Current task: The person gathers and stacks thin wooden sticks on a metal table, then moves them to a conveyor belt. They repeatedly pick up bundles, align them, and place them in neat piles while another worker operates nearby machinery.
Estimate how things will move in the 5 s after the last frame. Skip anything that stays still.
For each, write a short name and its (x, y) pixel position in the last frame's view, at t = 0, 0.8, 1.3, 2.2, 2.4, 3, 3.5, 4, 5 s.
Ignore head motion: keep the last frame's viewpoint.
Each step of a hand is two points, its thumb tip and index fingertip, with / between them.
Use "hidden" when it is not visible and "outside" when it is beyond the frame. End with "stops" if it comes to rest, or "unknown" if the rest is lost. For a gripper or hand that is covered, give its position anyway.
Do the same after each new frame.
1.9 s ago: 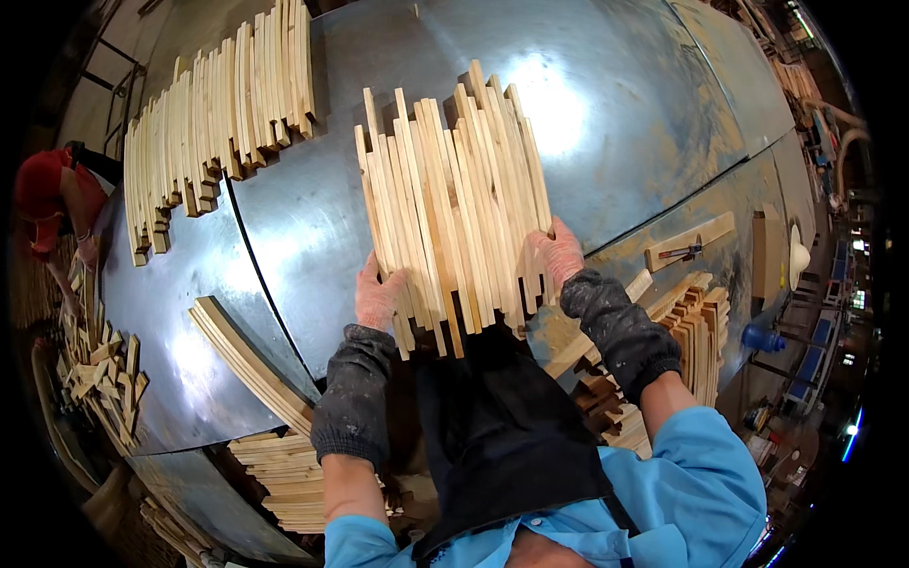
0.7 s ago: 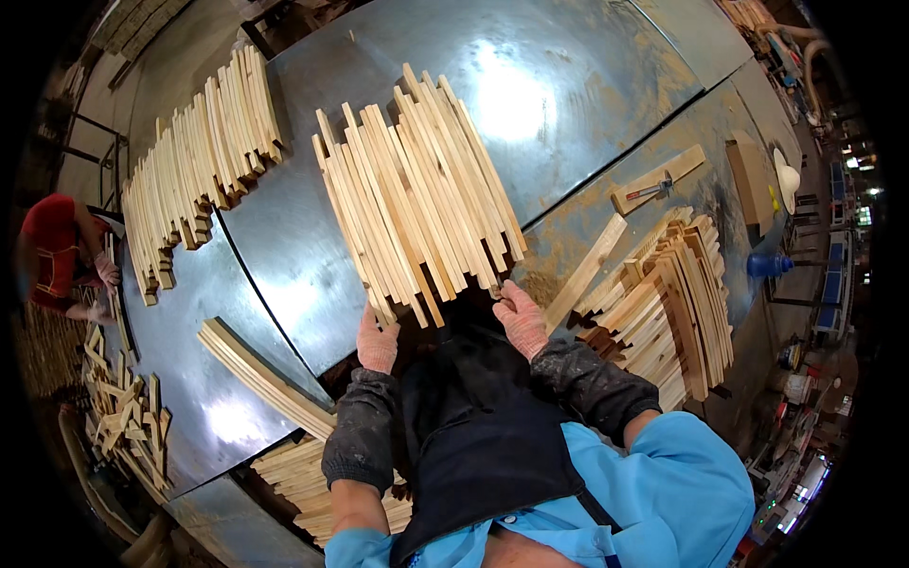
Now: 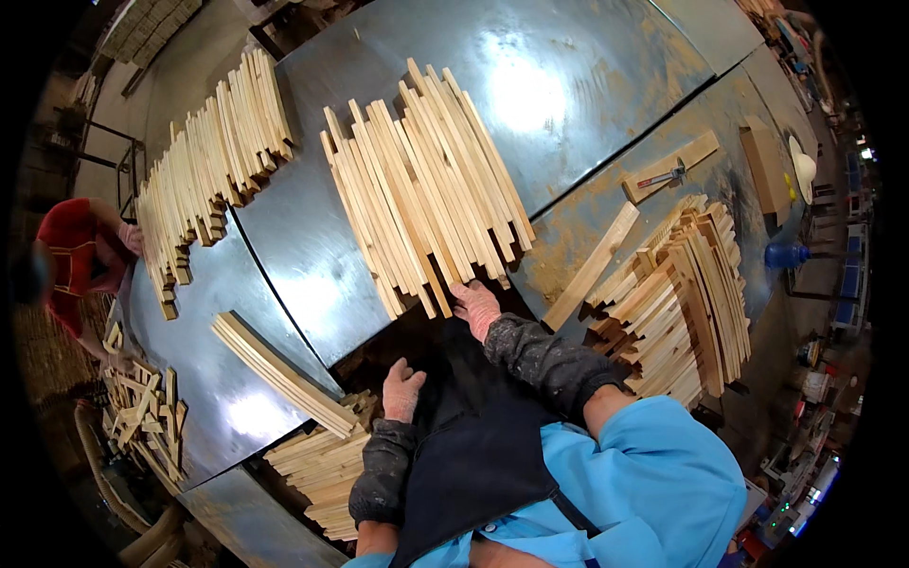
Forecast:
thin wooden stick: hidden (407, 227) (426, 249) (366, 294) (375, 301) (375, 287) (350, 304) (350, 327) (354, 326)
thin wooden stick: hidden hidden (499, 165) (494, 164) (494, 163) (398, 252) (363, 304) (362, 327) (363, 329)
thin wooden stick: hidden hidden hidden hidden hidden hidden hidden (442, 194) (446, 212)
left hand: (421, 374)/(403, 360) (427, 378)/(409, 361) (426, 345)/(416, 330) (400, 335)/(399, 325) (400, 341)/(404, 332) (397, 317)/(405, 307) (386, 345)/(384, 335) (386, 368)/(381, 360) (388, 368)/(385, 359)
right hand: (453, 286)/(466, 281) (437, 289)/(444, 281) (449, 334)/(441, 327) (516, 222)/(526, 220) (512, 221)/(521, 224) (456, 338)/(463, 298) (444, 310)/(439, 315) (478, 250)/(462, 268) (479, 284)/(477, 285)

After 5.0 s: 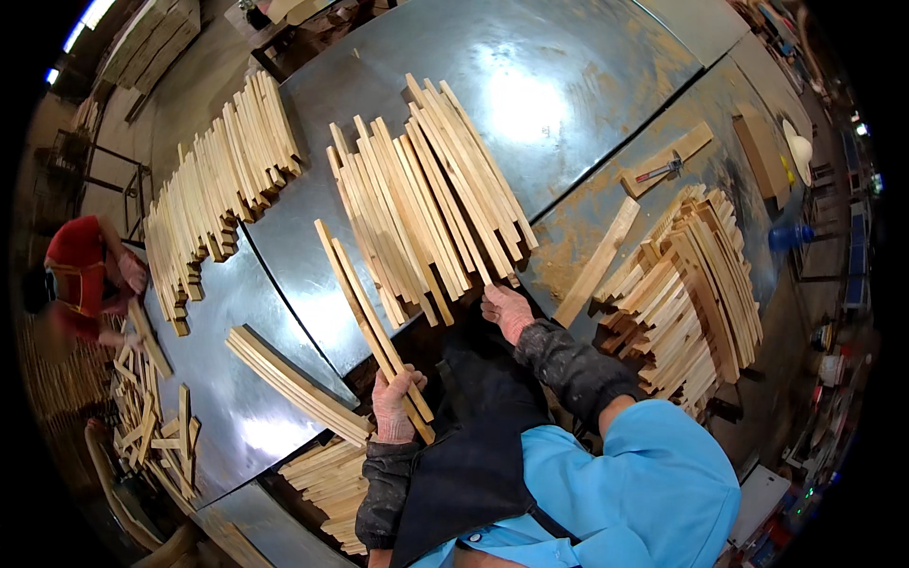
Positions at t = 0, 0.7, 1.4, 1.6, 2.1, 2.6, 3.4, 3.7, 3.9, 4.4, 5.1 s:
small bundle of wooden sticks: (294, 386) (294, 386) (294, 386) (294, 386) (288, 372) (301, 377) (344, 462) (338, 498) (311, 515) (278, 534) (280, 536)
thin wooden stick: (369, 332) (361, 350) (365, 354) (359, 354) (340, 355) hidden hidden hidden hidden hidden hidden
thin wooden stick: (379, 331) (363, 349) (360, 352) (352, 351) (319, 357) hidden hidden hidden hidden hidden hidden
thin wooden stick: (454, 220) (359, 327) (360, 334) (353, 332) (329, 333) (313, 358) hidden hidden hidden hidden hidden
left hand: (404, 372)/(401, 364) (402, 363)/(401, 354) (408, 368)/(404, 364) (377, 372)/(372, 371) (340, 394)/(323, 400) (337, 372)/(302, 392) (344, 454)/(348, 459) (338, 503)/(340, 493) (309, 522)/(317, 513) (274, 540)/(291, 531) (311, 413)/(317, 399)
right hand: (490, 288)/(489, 290) (442, 392)/(431, 367) (423, 411)/(417, 357) (413, 407)/(401, 359) (396, 404)/(382, 358) (382, 415)/(373, 373) (435, 349)/(428, 331) (420, 360)/(418, 339) (418, 369)/(419, 346) (414, 405)/(416, 380) (422, 386)/(424, 366)

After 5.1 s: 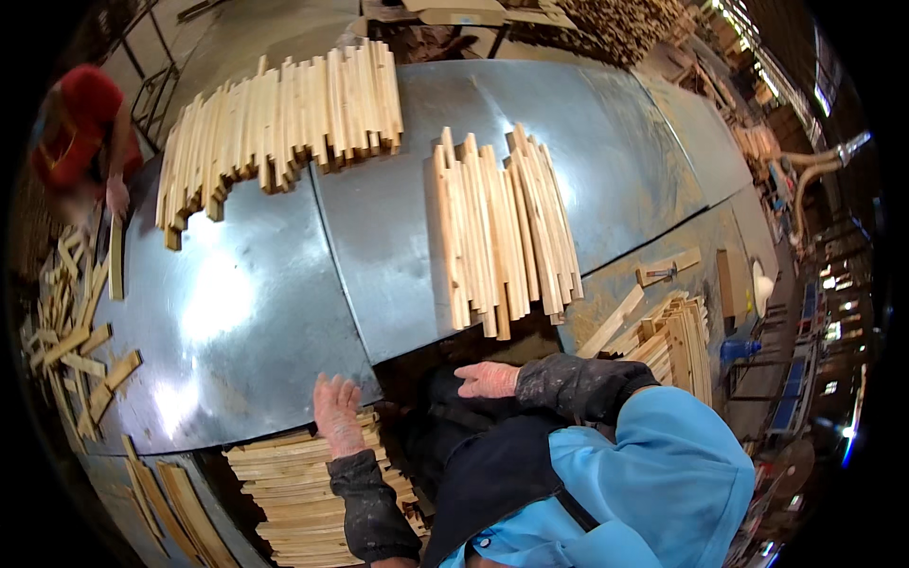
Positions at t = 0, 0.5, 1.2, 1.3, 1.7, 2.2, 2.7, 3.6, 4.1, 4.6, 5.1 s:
large bundle of wooden sticks: (504, 230) (504, 230) (501, 222) (501, 222) (501, 226) (446, 276) (497, 553) outside outside outside outside
left hand: (322, 389)/(324, 376) (413, 281)/(407, 264) (468, 249)/(443, 241) (472, 249)/(447, 242) (481, 267)/(451, 262) (445, 365)/(383, 350) (611, 556)/outside outside outside unknown
right hand: (462, 392)/(457, 375) (572, 239)/(576, 237) (541, 220)/(546, 233) (541, 222)/(548, 232) (544, 230)/(549, 232) (494, 233)/(491, 232) (480, 393)/(451, 368) outside outside outside unknown

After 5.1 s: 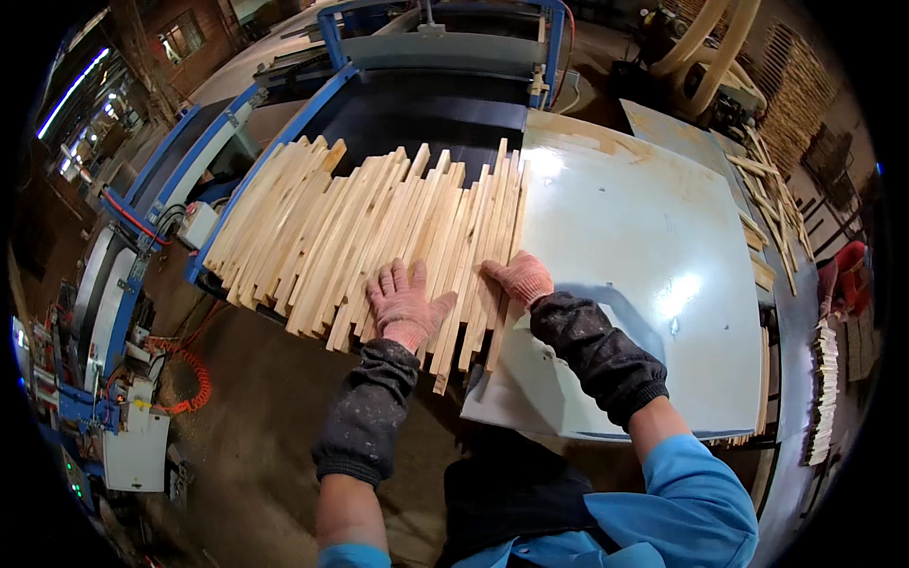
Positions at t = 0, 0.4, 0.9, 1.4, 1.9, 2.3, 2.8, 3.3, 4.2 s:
large bundle of wooden sticks: (440, 256) (419, 249) (404, 249) (399, 240) (399, 240) (399, 240) hidden hidden hidden
pair of wooden sticks: (508, 263) (495, 263) (516, 254) (539, 275) (532, 276) (532, 276) hidden hidden hidden
left hand: (451, 294)/(414, 260) (476, 296)/(461, 261) (467, 296)/(457, 263) (411, 313)/(395, 279) (302, 476)/(297, 467) (258, 440)/(268, 441) (314, 497)/(320, 499) (322, 508)/(328, 509) (277, 567)/(281, 567)
right hand: (487, 264)/(510, 269) (474, 259)/(501, 250) (511, 255)/(536, 233) (534, 270)/(556, 228) (263, 305)/(271, 274) (216, 269)/(217, 247) (224, 222)/(215, 200) (185, 294)/(190, 292) (225, 473)/(228, 473)

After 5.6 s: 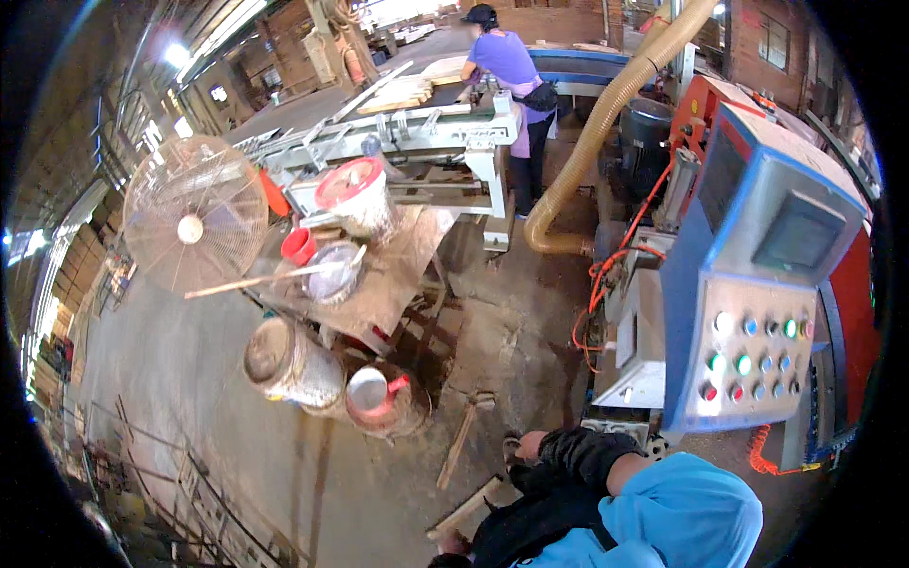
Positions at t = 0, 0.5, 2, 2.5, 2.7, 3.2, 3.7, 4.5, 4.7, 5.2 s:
left hand: (467, 526)/(468, 525) (454, 428)/(456, 429) (438, 232)/(438, 237) (405, 227)/(408, 230) (394, 216)/(395, 218) (355, 211)/(355, 213) (354, 112)/(356, 110) (368, 123)/(370, 119) stops
right hand: (522, 452)/(529, 448) (528, 359)/(536, 359) (472, 145)/(472, 152) (414, 112)/(414, 118) (403, 109)/(402, 112) (399, 104)/(397, 106) (390, 102)/(392, 104) (368, 113)/(374, 113) stops

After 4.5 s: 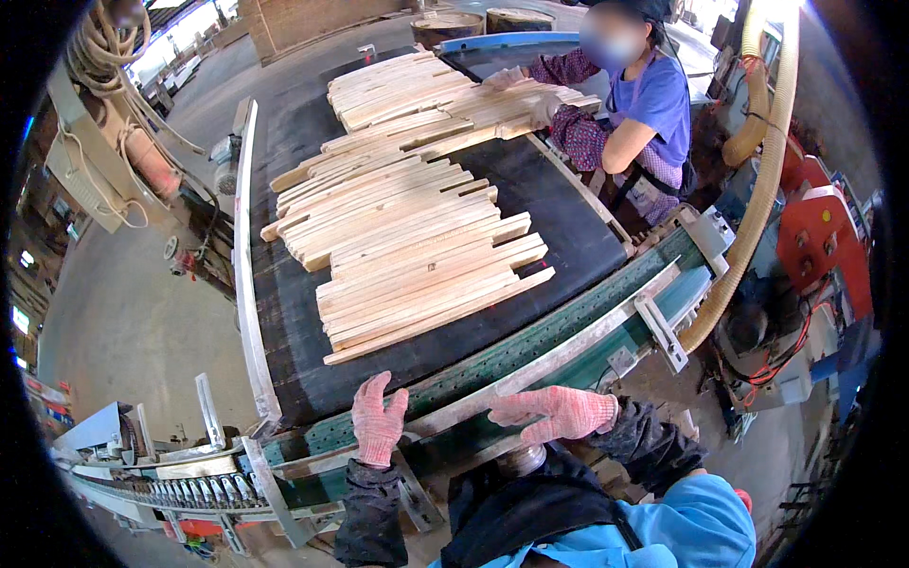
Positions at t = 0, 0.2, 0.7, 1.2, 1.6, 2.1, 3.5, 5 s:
left hand: (404, 394)/(388, 375) (407, 395)/(390, 375) (409, 393)/(392, 374) (410, 390)/(392, 372) (402, 388)/(387, 371) (359, 270)/(337, 252) stops
right hand: (523, 441)/(493, 406) (523, 446)/(495, 411) (525, 454)/(497, 421) (516, 459)/(489, 427) (512, 460)/(488, 427) (456, 384)/(457, 351) (444, 412)/(440, 383) (444, 415)/(439, 385)

